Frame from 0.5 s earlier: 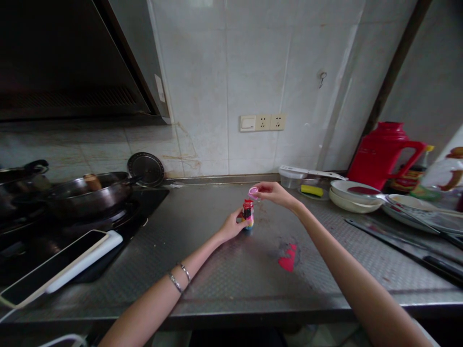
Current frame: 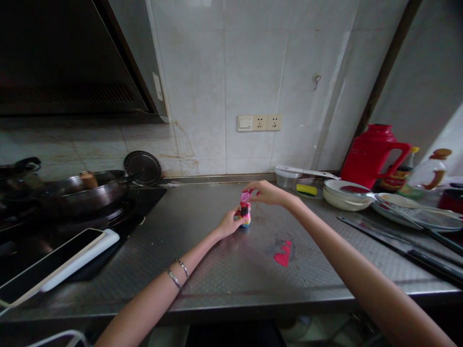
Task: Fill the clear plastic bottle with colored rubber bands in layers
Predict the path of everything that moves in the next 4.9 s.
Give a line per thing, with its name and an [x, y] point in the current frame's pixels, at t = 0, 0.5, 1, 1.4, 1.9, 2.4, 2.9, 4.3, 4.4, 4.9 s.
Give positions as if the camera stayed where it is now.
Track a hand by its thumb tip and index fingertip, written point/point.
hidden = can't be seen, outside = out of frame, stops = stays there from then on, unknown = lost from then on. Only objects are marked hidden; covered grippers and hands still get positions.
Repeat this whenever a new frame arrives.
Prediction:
right hand: [248, 199]/[242, 194] [244, 201]/[244, 197] [248, 196]/[243, 185] [246, 186]/[241, 185] [252, 184]/[247, 182] [258, 189]/[249, 187] [257, 199]/[253, 191] [247, 205]/[250, 188] stops

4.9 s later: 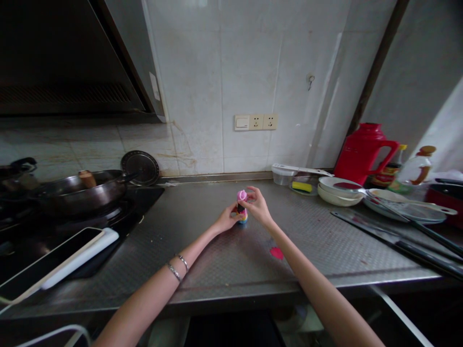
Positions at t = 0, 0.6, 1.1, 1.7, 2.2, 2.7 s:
clear bottle of colored rubber bands: [242, 210] [267, 196] [296, 195] stops
pink bottle cap with ring: [242, 196] [270, 184] [299, 183] stops
left hand: [246, 215]/[246, 204] [235, 212]/[230, 200] [226, 208]/[225, 199] [214, 203]/[215, 196] [209, 206]/[208, 199] [211, 209]/[210, 204]
right hand: [240, 202]/[247, 188] [265, 194]/[270, 186] [293, 192]/[302, 185] [297, 186]/[307, 180] [229, 207]/[230, 207] [229, 207]/[230, 209]

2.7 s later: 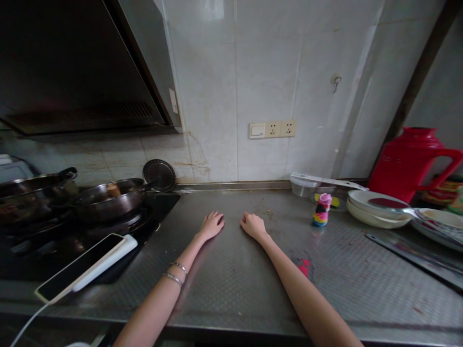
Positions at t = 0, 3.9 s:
smartphone in pale case: [81, 266] [246, 343]
left hand: [224, 221]/[224, 215] [206, 314]/[199, 264]
right hand: [244, 221]/[245, 222] outside/[239, 334]

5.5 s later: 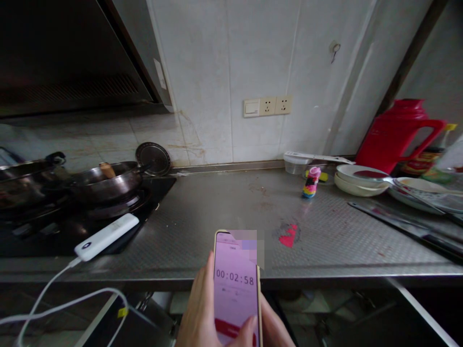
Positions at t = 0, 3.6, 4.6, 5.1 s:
clear bottle of colored rubber bands: [311, 183] [310, 185] [215, 181] [212, 184]
pink bottle cap with ring: [315, 172] [314, 171] [213, 168] [210, 170]
smartphone in pale case: [237, 292] [95, 236] stops
left hand: [237, 308]/[212, 254] [220, 250]/[232, 255] [211, 176]/[216, 166] [212, 178]/[214, 170]

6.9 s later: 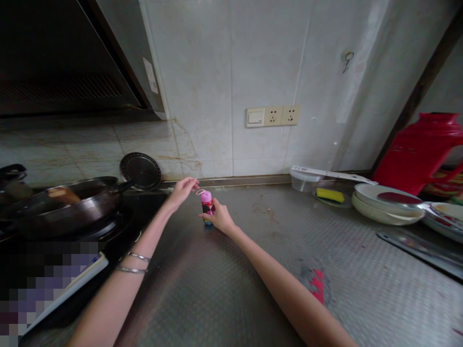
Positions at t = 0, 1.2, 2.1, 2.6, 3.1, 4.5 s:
clear bottle of colored rubber bands: [208, 211] [208, 211] [208, 211] [209, 210] [210, 207] [217, 192]
pink bottle cap with ring: [206, 196] [206, 195] [203, 184] [196, 203] [196, 205] hidden
bunch of red rubber bands: hidden hidden [206, 199] [207, 199] [207, 195] [200, 231]
left hand: [199, 179]/[202, 183] [191, 178]/[202, 182] [204, 188]/[205, 178] [198, 206]/[198, 197] [197, 202]/[198, 194] [202, 209]/[205, 203]
right hand: [203, 215]/[209, 208] [202, 215]/[209, 207] [201, 216]/[208, 206] [202, 218]/[209, 210] [207, 218]/[210, 208] [216, 188]/[220, 184]

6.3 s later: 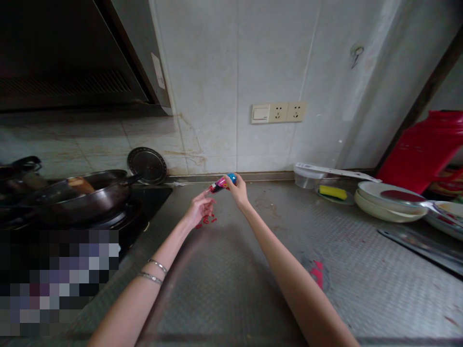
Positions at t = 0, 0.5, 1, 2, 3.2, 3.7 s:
clear bottle of colored rubber bands: [224, 183] [225, 185] [226, 186] [201, 194] [202, 190] [195, 189]
left hand: [211, 201]/[213, 191] [212, 202]/[212, 199] [214, 204]/[211, 207] [206, 194]/[212, 200] [208, 194]/[213, 198] [200, 193]/[206, 195]

